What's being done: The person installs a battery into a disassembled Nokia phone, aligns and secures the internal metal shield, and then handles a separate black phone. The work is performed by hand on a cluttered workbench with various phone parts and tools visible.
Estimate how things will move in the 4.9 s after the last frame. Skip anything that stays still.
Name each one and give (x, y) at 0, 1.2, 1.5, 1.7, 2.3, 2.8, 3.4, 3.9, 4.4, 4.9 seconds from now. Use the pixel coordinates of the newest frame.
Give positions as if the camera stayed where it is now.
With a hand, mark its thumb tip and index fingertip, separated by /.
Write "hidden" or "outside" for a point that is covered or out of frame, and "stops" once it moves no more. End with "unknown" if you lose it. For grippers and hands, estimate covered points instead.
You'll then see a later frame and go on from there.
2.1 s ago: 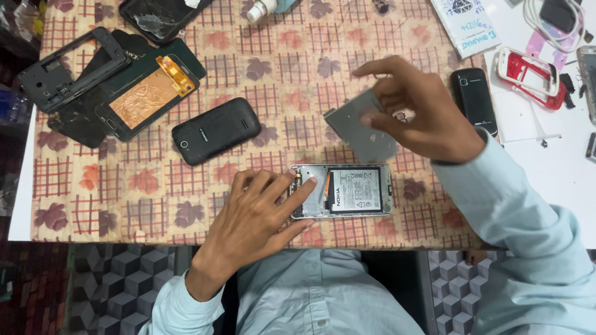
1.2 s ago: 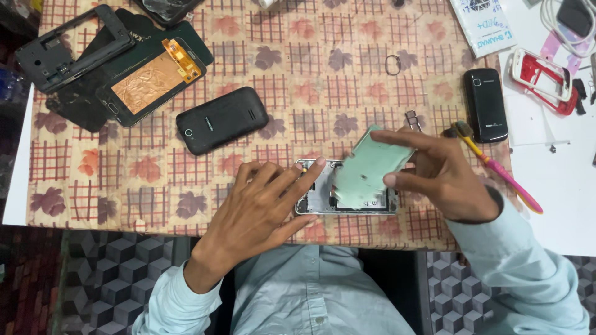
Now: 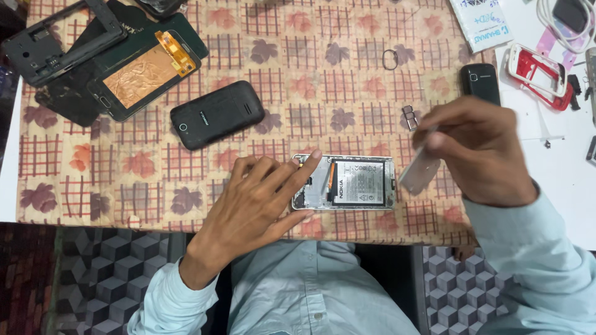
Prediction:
thin metal shield plate: (421, 167) (340, 186) (340, 185) (341, 184) (341, 184) (349, 185) (357, 89) (351, 73) stops
left hand: (310, 215)/(314, 153) (310, 218)/(313, 152) (311, 216)/(317, 154) (313, 215)/(318, 155) (311, 215)/(315, 156) (310, 216)/(313, 157) (311, 218)/(315, 161) (309, 217)/(308, 172) (310, 215)/(309, 171) (305, 206)/(306, 164)
right hand: (422, 142)/(419, 131) (329, 215)/(315, 173) (330, 209)/(318, 173) (331, 212)/(320, 171) (341, 213)/(328, 167) (348, 212)/(340, 165) (355, 109)/(349, 62) (357, 113)/(357, 79) (365, 226)/(351, 187) (371, 202)/(354, 178)

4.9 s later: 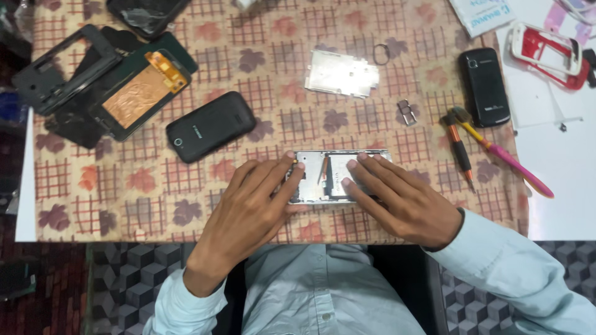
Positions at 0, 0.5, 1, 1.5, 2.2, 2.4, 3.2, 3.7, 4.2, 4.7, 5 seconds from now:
opened Nokia phone with battery: (337, 177) (318, 174) (318, 194) (307, 199) (310, 185) (309, 183) (309, 182) stops
left hand: (300, 208)/(298, 167) (274, 184)/(288, 163) (277, 196)/(291, 181) (271, 200)/(267, 209) (261, 198)/(267, 185) (264, 199)/(267, 186) (267, 222)/(264, 181) (279, 219)/(270, 181) (286, 216)/(272, 175) (288, 216)/(276, 170) (286, 214)/(277, 172)
right hand: (370, 201)/(348, 178) (354, 178)/(346, 162) (348, 187)/(344, 179) (344, 192)/(332, 181) (366, 168)/(351, 162) (367, 168)/(349, 161) (345, 212)/(342, 176) (341, 211)/(342, 176) (342, 212)/(344, 175) (344, 207)/(340, 171) (369, 178)/(370, 155)

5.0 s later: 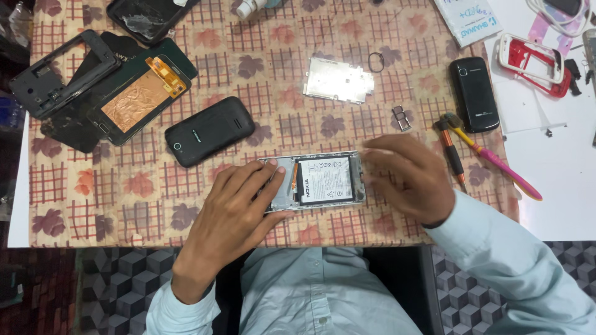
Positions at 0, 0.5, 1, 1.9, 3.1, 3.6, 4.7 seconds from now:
thin metal shield plate: (338, 80) (338, 80) (338, 80) (331, 83) (366, 110) (334, 164) (371, 89)
left hand: (286, 216)/(277, 174) (288, 214)/(279, 174) (290, 217)/(281, 175) (286, 215)/(280, 174) (288, 217)/(281, 168) (289, 216)/(284, 164) (287, 218)/(284, 171)
right hand: (366, 179)/(367, 156) (373, 195)/(369, 179) (371, 200)/(372, 192) (344, 122)/(338, 86) (387, 120)/(380, 95) (362, 168)/(354, 143) (386, 61)/(385, 46)

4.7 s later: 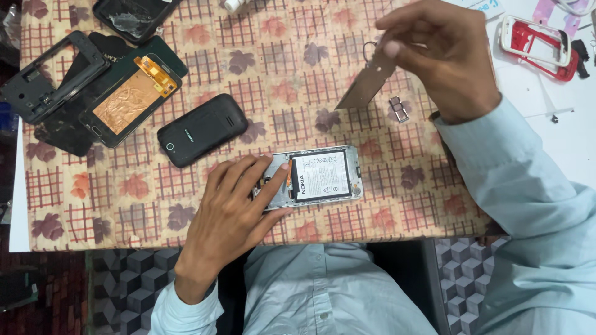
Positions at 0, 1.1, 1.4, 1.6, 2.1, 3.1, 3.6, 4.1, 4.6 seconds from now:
thin metal shield plate: (369, 79) (334, 68) stops
left hand: (287, 213)/(282, 166) (272, 209)/(257, 154) (225, 162)/(209, 116) (220, 159)/(203, 113) (294, 212)/(283, 177) (293, 213)/(292, 187) (290, 207)/(264, 165) stops
right hand: (384, 48)/(382, 32) (300, 116)/(284, 96) (331, 217)/(291, 171) (322, 212)/(292, 169) (320, 208)/(292, 164) (318, 208)/(300, 154) (323, 205)/(307, 151) (370, 177)/(363, 148) (376, 195)/(370, 178)

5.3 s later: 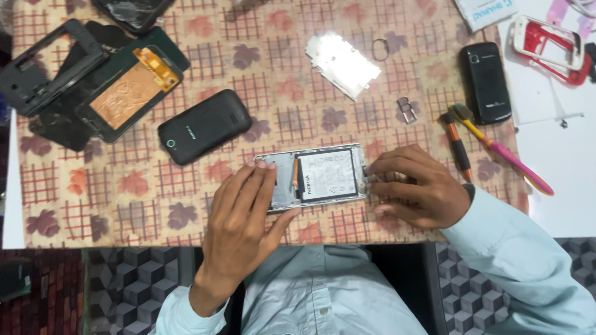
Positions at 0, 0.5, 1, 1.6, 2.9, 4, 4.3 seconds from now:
left hand: (293, 211)/(269, 168) (293, 211)/(274, 181) (291, 210)/(277, 182) (290, 210)/(282, 184) (305, 215)/(313, 193) stops
right hand: (375, 213)/(373, 191) (374, 215)/(373, 191) (374, 214)/(369, 188) (374, 212)/(363, 176) (366, 210)/(352, 185) (329, 228)/(310, 173) (321, 219)/(306, 167)

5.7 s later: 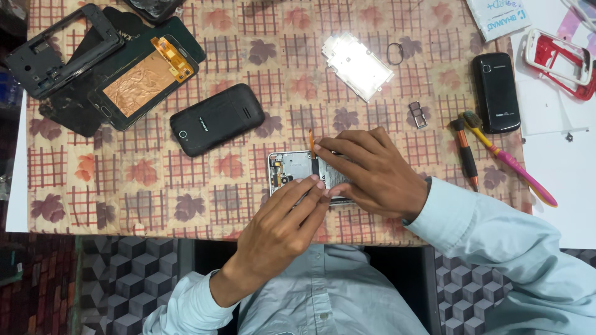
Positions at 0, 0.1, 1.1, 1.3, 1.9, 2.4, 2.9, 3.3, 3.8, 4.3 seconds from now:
left hand: (315, 211)/(322, 194) (315, 211)/(323, 194) (305, 210)/(323, 192) (313, 212)/(320, 196) (314, 208)/(321, 194) (315, 212)/(322, 193) (311, 214)/(317, 193) (298, 204)/(291, 178) (290, 195)/(279, 165) (291, 193)/(285, 166)
right hand: (331, 195)/(318, 148) (330, 196)/(318, 149) (332, 198)/(313, 163) (332, 189)/(314, 164) (330, 186)/(313, 164) (332, 186)/(315, 171) (336, 212)/(324, 180) stops

